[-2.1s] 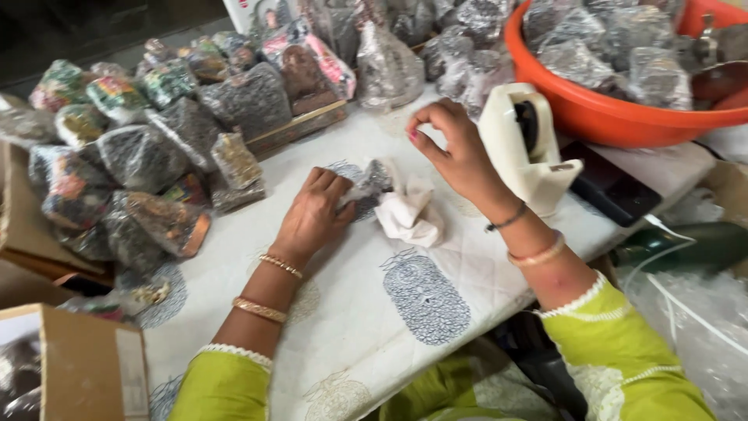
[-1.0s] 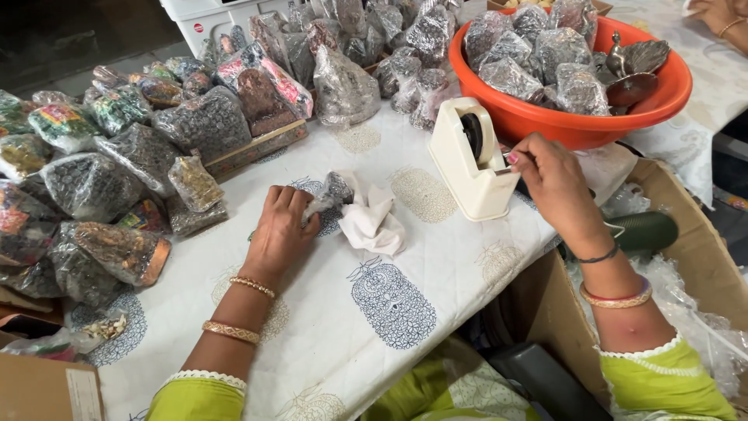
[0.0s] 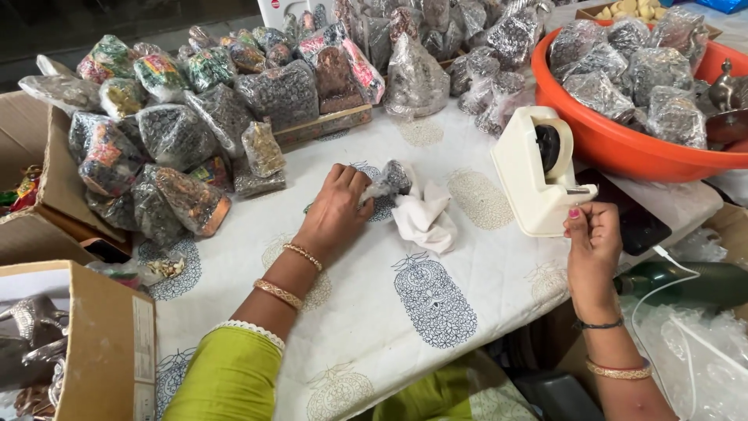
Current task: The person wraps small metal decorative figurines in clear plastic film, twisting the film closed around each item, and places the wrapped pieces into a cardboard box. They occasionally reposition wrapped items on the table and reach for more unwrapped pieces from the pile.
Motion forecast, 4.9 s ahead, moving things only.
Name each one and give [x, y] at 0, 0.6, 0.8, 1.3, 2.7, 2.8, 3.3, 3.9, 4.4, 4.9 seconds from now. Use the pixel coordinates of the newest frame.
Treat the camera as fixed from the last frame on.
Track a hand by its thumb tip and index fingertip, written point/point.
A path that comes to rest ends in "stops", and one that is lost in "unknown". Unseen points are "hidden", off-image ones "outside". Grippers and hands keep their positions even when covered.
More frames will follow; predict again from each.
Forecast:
small silver figurine wrapped in plastic: [392, 180] [393, 179] [394, 179] [394, 179] [375, 180] [377, 181] [376, 183] [393, 176] [373, 150] [395, 126]
left hand: [372, 202]/[366, 188] [375, 200]/[369, 186] [374, 200]/[368, 186] [374, 200]/[369, 185] [368, 201]/[366, 176] [368, 201]/[365, 180] [372, 200]/[367, 182] [374, 193]/[365, 177] [364, 178]/[333, 133] [403, 134]/[392, 106]
right hand: [571, 209]/[576, 213] [571, 210]/[577, 214] [572, 212]/[577, 215] [558, 223]/[564, 226] [374, 175]/[376, 160] [377, 178]/[371, 164] [377, 176]/[375, 174] [391, 145]/[385, 133] [382, 170]/[382, 150] [402, 149]/[399, 130]

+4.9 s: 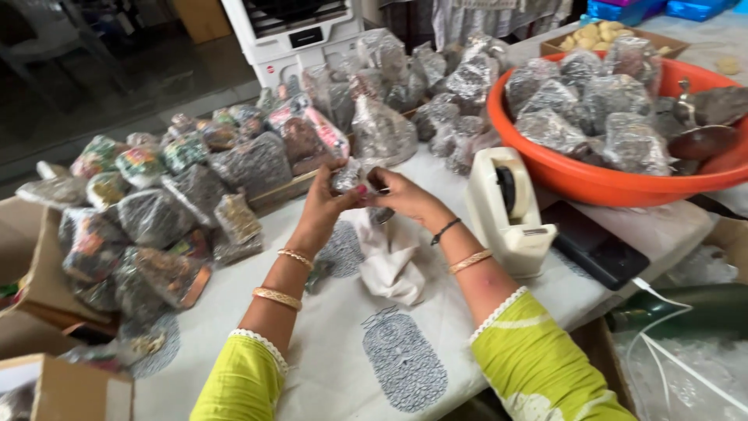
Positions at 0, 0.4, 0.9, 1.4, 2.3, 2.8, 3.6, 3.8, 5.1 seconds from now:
small silver figurine wrapped in plastic: [354, 181] [374, 150] [437, 115] [437, 118] [422, 139] stops
small green and red figurine wrapped in plastic: [316, 275] [316, 275] [316, 275] [316, 275] [309, 268] [319, 228] [335, 202] [336, 189] [201, 243]
left hand: [358, 190]/[349, 164] [399, 156]/[380, 132] [434, 136]/[421, 108] [433, 149]/[417, 103] [309, 271]/[294, 239] [320, 243]/[305, 213] [305, 227]/[296, 213] [267, 217]/[261, 220] [186, 233]/[181, 221]
right hand: [365, 202]/[361, 184] [359, 155]/[384, 122] [334, 203]/[343, 171] [336, 201]/[344, 168] [320, 254]/[324, 241] [324, 237]/[318, 220] [338, 216]/[339, 193] [344, 205]/[342, 178] [236, 236]/[234, 198]

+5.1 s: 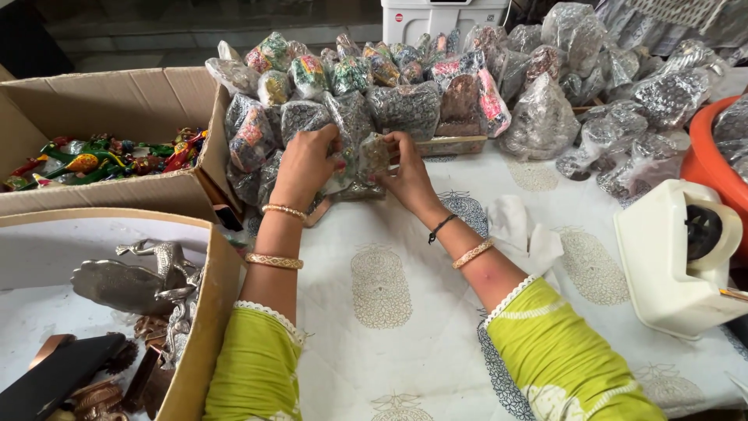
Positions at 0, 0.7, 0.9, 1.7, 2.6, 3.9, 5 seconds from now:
crumpled white cloth: [522, 236] [522, 236] [522, 236] [531, 231] [504, 211] [508, 207] [499, 215]
left hand: [332, 157]/[333, 144] [346, 171]/[333, 145] [346, 169]/[331, 144] [463, 237]/[445, 195] outside/[540, 365] [98, 270]/[99, 254] [241, 119]/[240, 95]
right hand: [371, 177]/[385, 138] [367, 182]/[388, 139] [368, 175]/[393, 135] [518, 214]/[511, 207] [479, 192]/[483, 167] [485, 189]/[488, 166] [481, 190]/[491, 167]

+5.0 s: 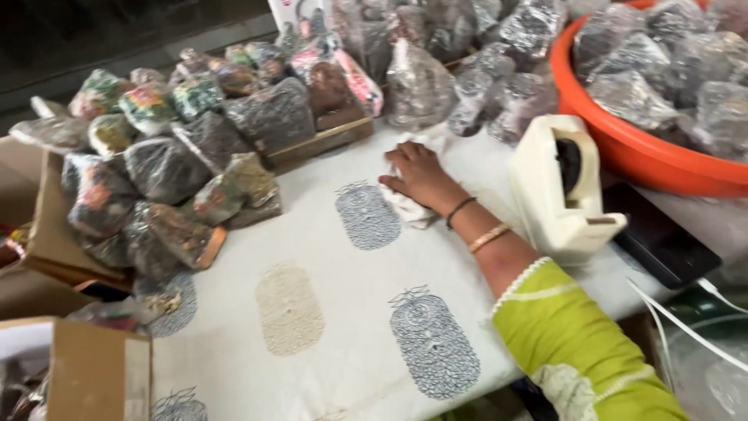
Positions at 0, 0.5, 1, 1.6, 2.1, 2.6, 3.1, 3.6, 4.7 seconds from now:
crumpled white cloth: [409, 199] [416, 196] [419, 177] stops
right hand: [383, 181]/[388, 156] [383, 178]/[387, 155] [453, 315]/[453, 285] [697, 410]/[728, 404] outside outside [736, 390]/outside [747, 361]/outside outside

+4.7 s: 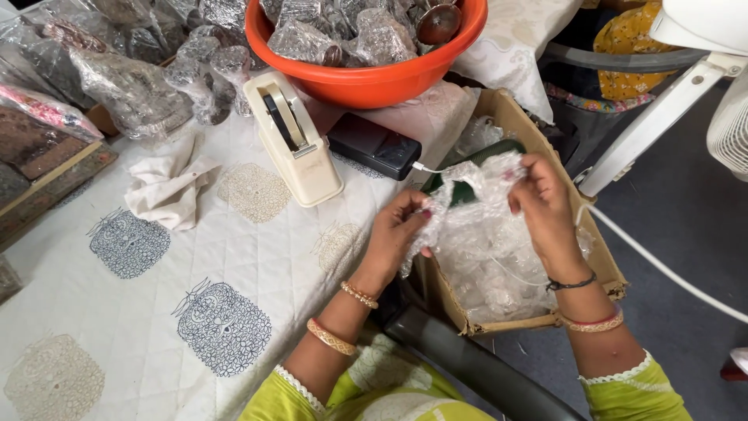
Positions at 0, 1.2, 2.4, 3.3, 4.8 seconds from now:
small crumpled piece of clear plastic film: [467, 193] [490, 209] [495, 209] [510, 199] [510, 199]
large sheet of clear plastic film: hidden [486, 271] [486, 271] [481, 279] [438, 242]
left hand: [429, 215]/[434, 206] [464, 309]/[474, 302] [482, 302]/[486, 292] [454, 262]/[458, 231] [389, 208]/[395, 191]
right hand: [512, 187]/[513, 164] [481, 241]/[471, 219] [472, 244]/[466, 223] [464, 265]/[458, 225] [472, 236]/[456, 231]

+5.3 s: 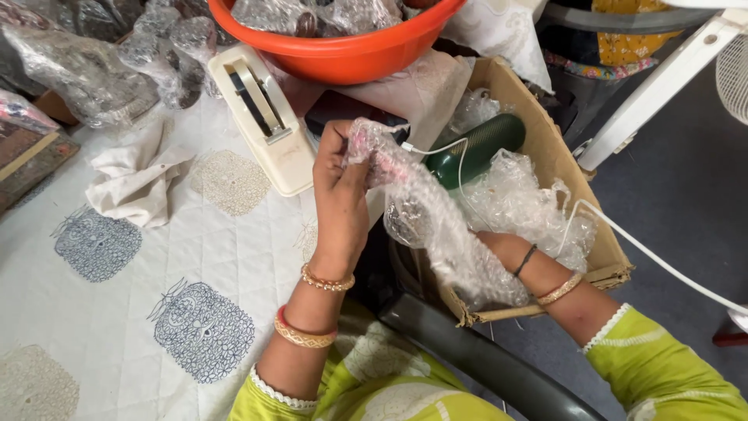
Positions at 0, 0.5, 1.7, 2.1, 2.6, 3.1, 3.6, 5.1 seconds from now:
large sheet of clear plastic film: [432, 210] [431, 209] [102, 153] [71, 229] [113, 227] [102, 265] [12, 188] [122, 260]
left hand: [370, 154]/[374, 140] [352, 157]/[358, 143] outside outside outside outside outside [78, 249]/[81, 238]
right hand: [479, 265]/[450, 241] [510, 220]/[474, 190] [483, 282]/[478, 277] [472, 271]/[465, 266] [431, 235]/[438, 228] [154, 238]/[127, 174] [31, 114]/[27, 101] [96, 193]/[97, 190]

